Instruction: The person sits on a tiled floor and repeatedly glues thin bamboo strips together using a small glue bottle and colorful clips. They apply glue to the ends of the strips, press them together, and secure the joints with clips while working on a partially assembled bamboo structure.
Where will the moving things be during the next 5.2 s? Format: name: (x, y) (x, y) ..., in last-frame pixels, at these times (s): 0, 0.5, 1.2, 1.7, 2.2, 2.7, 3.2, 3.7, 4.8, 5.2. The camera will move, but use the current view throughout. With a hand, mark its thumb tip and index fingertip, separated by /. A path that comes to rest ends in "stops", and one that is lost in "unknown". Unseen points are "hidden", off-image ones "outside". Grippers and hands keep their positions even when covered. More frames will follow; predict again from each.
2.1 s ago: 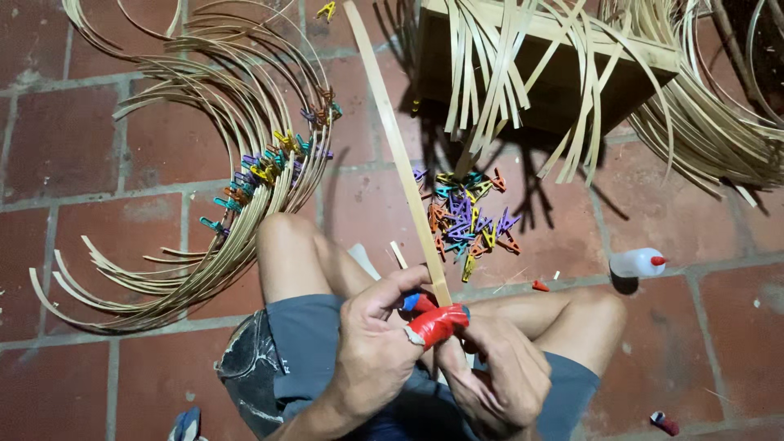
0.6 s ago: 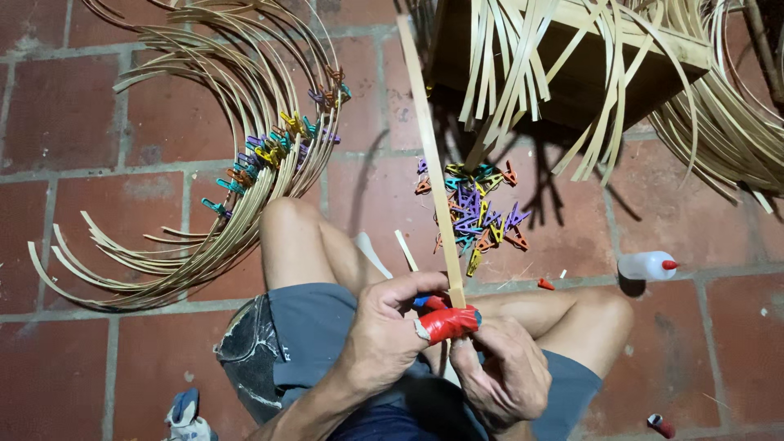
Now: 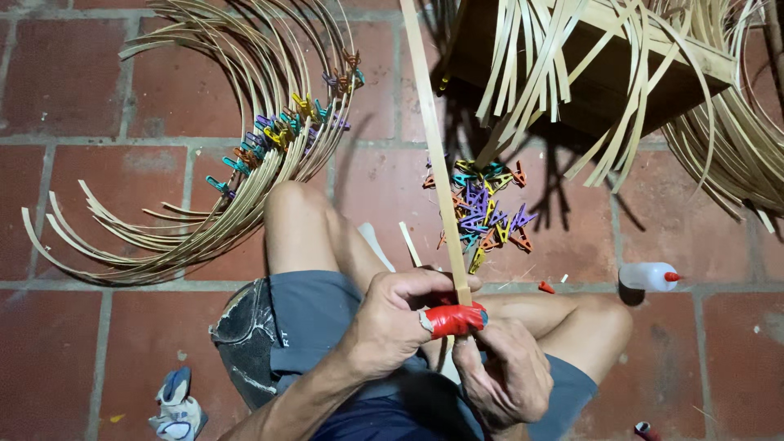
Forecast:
white glue bottle with red nozzle: (648, 277) (648, 277) (648, 277) (644, 278) (655, 280) (593, 329) (598, 326) (617, 302) (655, 283) (655, 283)
spliced thin bamboo strip: (441, 184) (448, 193) (458, 208) (471, 194) (483, 206) (503, 217) (508, 214) (507, 212) (486, 205) (501, 217)
left hand: (464, 320)/(475, 291) (462, 313)/(474, 274) (478, 313)/(482, 265) (485, 315)/(476, 253) (496, 328)/(489, 261) (504, 343)/(512, 280) (505, 346)/(502, 274) (501, 344)/(500, 282) (479, 338)/(478, 295) (488, 356)/(495, 313)
right hand: (469, 326)/(485, 324) (465, 322)/(481, 323) (536, 324)/(549, 318) (630, 278)/(667, 273) (617, 299)/(670, 270) (577, 358)/(609, 299) (592, 365)/(606, 296) (611, 326)/(649, 270) (468, 275)/(473, 270) (490, 276)/(497, 275)

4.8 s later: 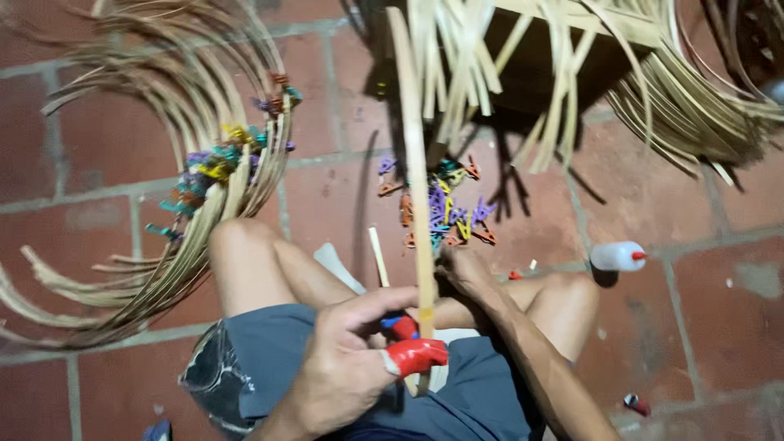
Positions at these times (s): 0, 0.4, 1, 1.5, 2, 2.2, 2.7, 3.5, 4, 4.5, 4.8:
spliced thin bamboo strip: (420, 208) (420, 233) (441, 250) (453, 241) (371, 193) (384, 200) (429, 274) (380, 235) (269, 240) (331, 225) (327, 221)
yellow plastic clip: hidden hidden (476, 347) (473, 347) (420, 310) (422, 323) (453, 377) (440, 378) (392, 305) (416, 310) (416, 321)
orange plastic clip: (484, 234) (484, 234) (484, 234) (484, 234) (484, 234) (480, 233) hidden hidden (73, 438) (160, 398) (110, 428)
left hand: (428, 354)/(427, 304) (437, 374)/(442, 323) (447, 389)/(459, 344) (453, 384)/(458, 340) (371, 347)/(383, 300) (370, 354)/(383, 306) (419, 401)/(430, 355) (393, 405)/(377, 289) (338, 351)/(330, 256) (358, 343)/(346, 280) (354, 343)/(360, 319)
right hand: (441, 268)/(446, 261) (458, 269)/(465, 266) (507, 341)/(510, 337) (505, 341)/(508, 340) (505, 231)/(505, 218) (480, 243)/(488, 234) (496, 318)/(468, 261) (391, 336)/(351, 284) (487, 263)/(484, 248) (399, 371)/(396, 359) (385, 378)/(385, 353)

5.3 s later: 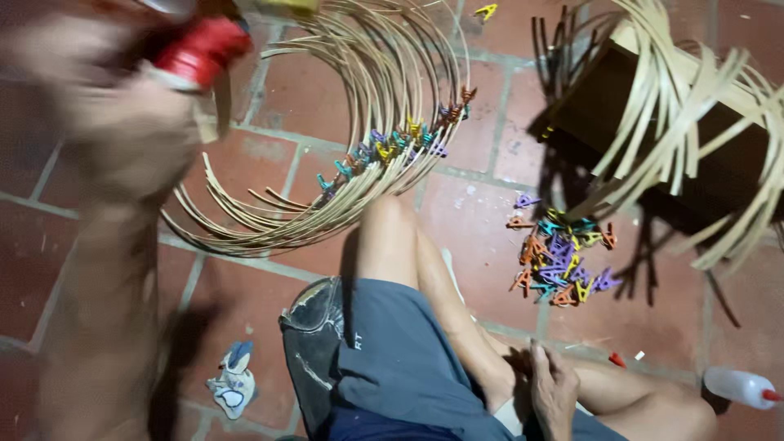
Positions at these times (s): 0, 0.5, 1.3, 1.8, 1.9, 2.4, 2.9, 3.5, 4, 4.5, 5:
spliced thin bamboo strip: (220, 98) (299, 223) (305, 216) (328, 197) stops
spliced thin bamboo strip: hidden hidden hidden (660, 116) (664, 114) (546, 206) (692, 231) (669, 222) (679, 212) (702, 224) (579, 249)
orange plastic clip: (353, 226) (304, 198) (318, 186) (328, 176) stops
left hand: (209, 117)/(211, 101) (292, 217)/(295, 215) (290, 208)/(292, 201) (346, 229)/(345, 209) (380, 230)/(381, 213) (550, 91)/(574, 105) (546, 47)/(561, 52) (492, 328)/(518, 281) (503, 341)/(540, 300) (526, 354)/(569, 312) (564, 401)/(572, 331)
right hand: (537, 345)/(531, 339) (525, 358)/(519, 354) (587, 290)/(577, 293) (611, 181)/(615, 177) (610, 193)/(612, 189) (511, 379)/(518, 368) (542, 384)/(547, 375) (652, 258)/(658, 240) (636, 269)/(639, 252) (610, 323)/(612, 283) (586, 373)/(574, 300)

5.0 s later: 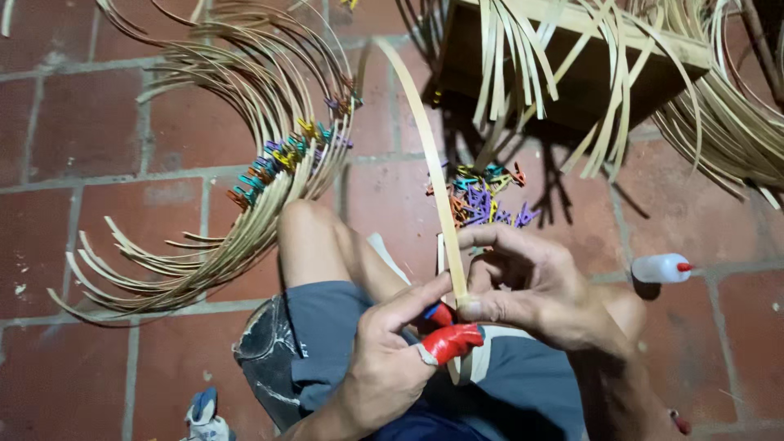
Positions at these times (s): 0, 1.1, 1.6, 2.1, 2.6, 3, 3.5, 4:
white glue bottle with red nozzle: (660, 268) (660, 268) (666, 275) (613, 313) (549, 308) (549, 300) (562, 307) (655, 253)
spliced thin bamboo strip: (441, 202) (459, 216) (456, 218) (492, 229) (494, 232) (491, 231) stops
left hand: (463, 338)/(458, 276) (470, 347)/(459, 296) (468, 343)/(458, 288) (483, 358)/(477, 296) (487, 364)/(482, 296) (484, 360)/(478, 293) (484, 361)/(479, 296) (470, 349)/(469, 294)
right hand: (471, 307)/(455, 248) (673, 310)/(684, 311) (649, 270)/(682, 266) (608, 351)/(633, 289) (573, 354)/(579, 289) (576, 347)/(580, 288) (620, 338)/(582, 299) (633, 279)/(676, 239)

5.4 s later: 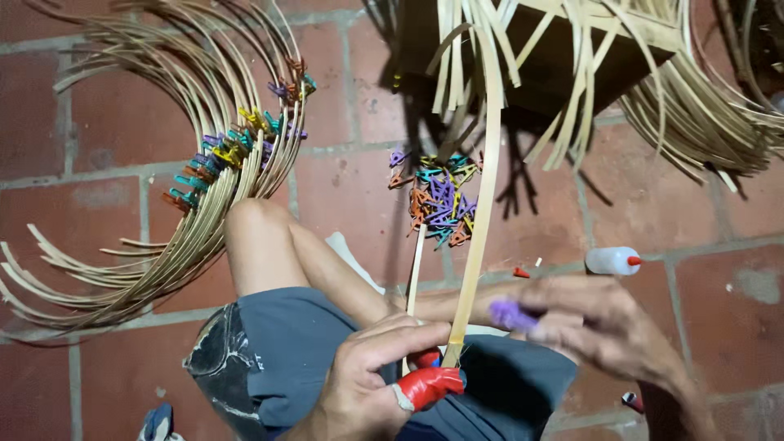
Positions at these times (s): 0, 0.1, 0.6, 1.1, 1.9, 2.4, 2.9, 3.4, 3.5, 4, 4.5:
spliced thin bamboo strip: (481, 233) (485, 241) (502, 248) (367, 195) (489, 232) (519, 222) outside (190, 212) (203, 211) (197, 211) (184, 209)
purple plastic clip: (512, 316) (492, 359) (481, 385) (410, 348) (441, 355) (249, 286) (30, 206) (188, 225) hidden hidden hidden
yellow plastic clip: (469, 224) (469, 224) (469, 224) (469, 224) (563, 243) (355, 336) outside (176, 215) (188, 213) (183, 199) hidden
left hand: (440, 384)/(447, 333) (445, 392)/(452, 343) (442, 409)/(454, 359) (344, 375)/(352, 322) (404, 366)/(407, 342) (392, 391)/(403, 369) (18, 287)/outside (158, 231)/(170, 225) (176, 235)/(184, 225) (171, 219)/(171, 207) (175, 253)/(228, 219)
right hand: (535, 328)/(521, 294) (524, 377)/(506, 336) (510, 411)/(484, 356) (516, 222)/(514, 215) (585, 245)/(585, 202) (410, 365)/(357, 290) (529, 232)/(527, 216) (492, 278)/(493, 267) (489, 279)/(490, 268) (482, 274)/(483, 264) (417, 255)/(409, 246)

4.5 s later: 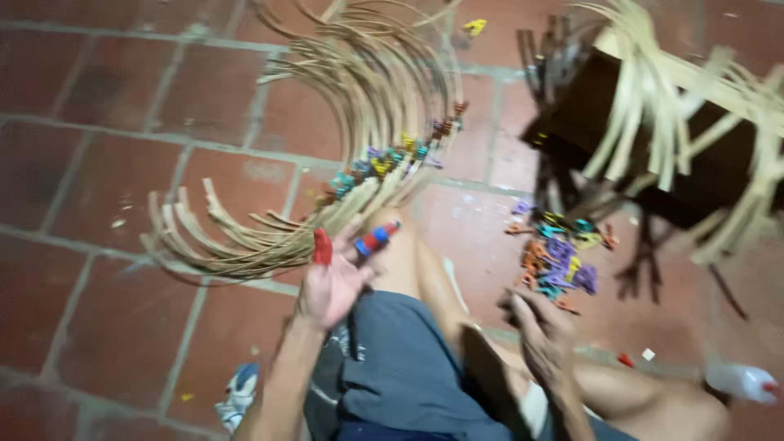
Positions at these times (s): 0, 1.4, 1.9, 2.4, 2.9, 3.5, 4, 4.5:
pair of thin bamboo strips: hidden (676, 84) (669, 36) (719, 11) (623, 178) (676, 159) outside outside
left hand: (317, 236)/(359, 217) (508, 312)/(538, 280) (481, 295)/(493, 297) (482, 291)/(493, 296) (510, 125)/(542, 138) outside (515, 328)/(547, 274) (536, 318)/(570, 273)
right hand: (521, 303)/(513, 292) (544, 334)/(544, 319) (664, 129)/(665, 132) (676, 173)/(676, 173) (596, 360)/(602, 358) (553, 355)/(550, 351) (723, 259)/(709, 244) (639, 250)/(632, 242)

